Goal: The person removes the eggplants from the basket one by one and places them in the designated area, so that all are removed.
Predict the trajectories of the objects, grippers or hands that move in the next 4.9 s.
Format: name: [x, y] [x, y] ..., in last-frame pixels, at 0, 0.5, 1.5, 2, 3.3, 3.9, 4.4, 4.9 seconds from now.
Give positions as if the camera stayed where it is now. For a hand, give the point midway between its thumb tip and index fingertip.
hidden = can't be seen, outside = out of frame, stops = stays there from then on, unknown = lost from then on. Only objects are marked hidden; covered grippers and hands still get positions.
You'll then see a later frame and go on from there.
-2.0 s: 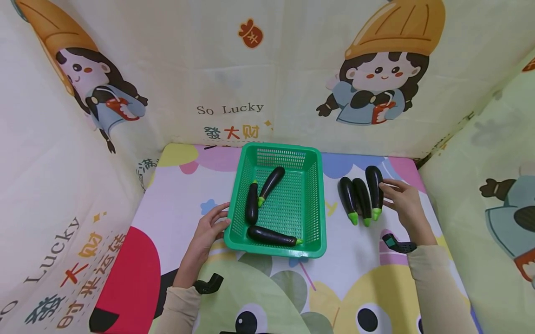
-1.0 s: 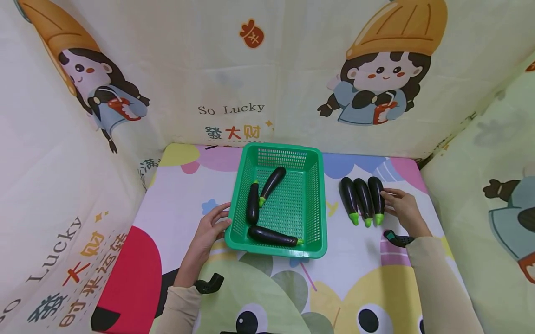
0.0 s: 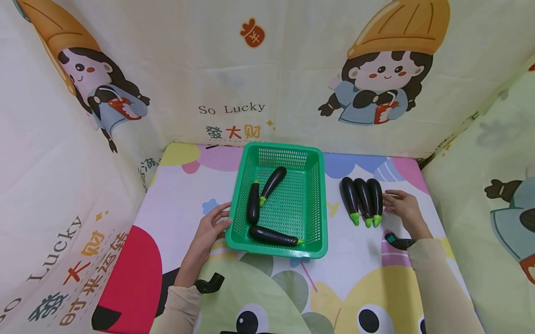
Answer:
right hand: [387, 194] [390, 192] [349, 185] [320, 201] [273, 236] [272, 238] [273, 238] [274, 233]

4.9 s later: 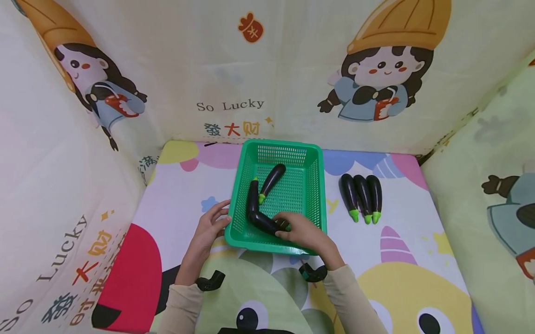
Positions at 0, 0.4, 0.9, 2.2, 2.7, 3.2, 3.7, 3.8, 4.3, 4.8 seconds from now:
dark purple eggplant: [269, 225] [273, 218] [279, 208] [349, 189] [383, 194] [398, 197] [395, 200] [394, 200] [390, 200] [389, 199]
right hand: [273, 230] [276, 222] [281, 211] [355, 194] [387, 197] [402, 199] [399, 202] stops

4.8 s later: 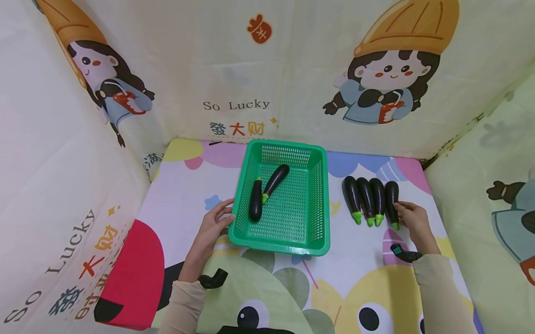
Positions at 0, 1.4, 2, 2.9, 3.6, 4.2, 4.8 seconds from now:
right hand: [399, 204] [401, 206] [401, 205] [403, 203] [382, 185] [353, 174] [319, 162]

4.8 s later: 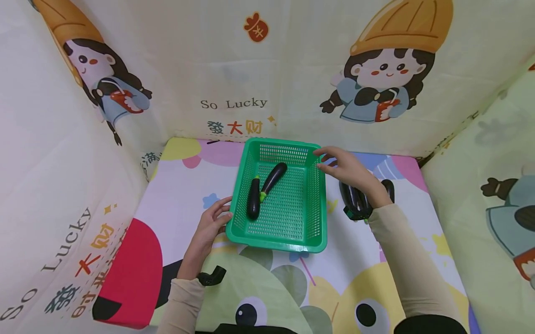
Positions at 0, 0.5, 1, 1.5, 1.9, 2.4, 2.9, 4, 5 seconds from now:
dark purple eggplant: [273, 180] [273, 180] [273, 180] [271, 181] [272, 182] [272, 182] [278, 179] [304, 169] [340, 186]
right hand: [316, 160] [289, 165] [277, 169] [271, 174] [275, 177] [274, 178] [282, 174] [310, 173] [344, 193]

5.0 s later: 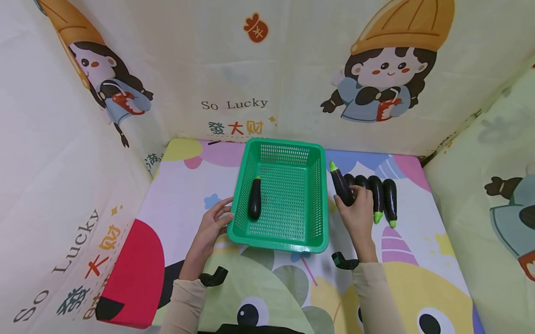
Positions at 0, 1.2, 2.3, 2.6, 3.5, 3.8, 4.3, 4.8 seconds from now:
dark purple eggplant: [341, 186] [340, 195] stops
right hand: [346, 193] [344, 199] [344, 198] [344, 197] [343, 196] [344, 194] [345, 190] [327, 182]

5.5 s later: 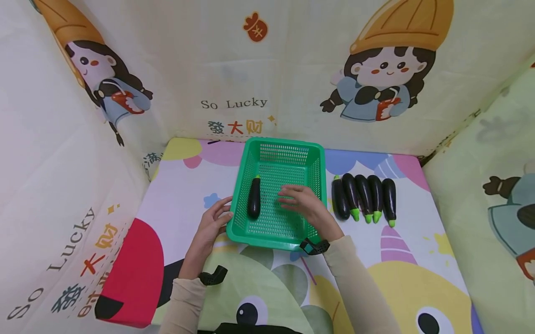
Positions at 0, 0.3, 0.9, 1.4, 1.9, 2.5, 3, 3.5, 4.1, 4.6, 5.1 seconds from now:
dark purple eggplant: [254, 198] [254, 198] [254, 198] [254, 198] [254, 199] [257, 195] [264, 190] [281, 179] [317, 173] [357, 182] [393, 190]
right hand: [282, 190] [271, 194] [258, 198] [255, 198] [254, 198] [258, 194] [266, 188] [286, 177] [325, 171] [363, 181] [400, 191]

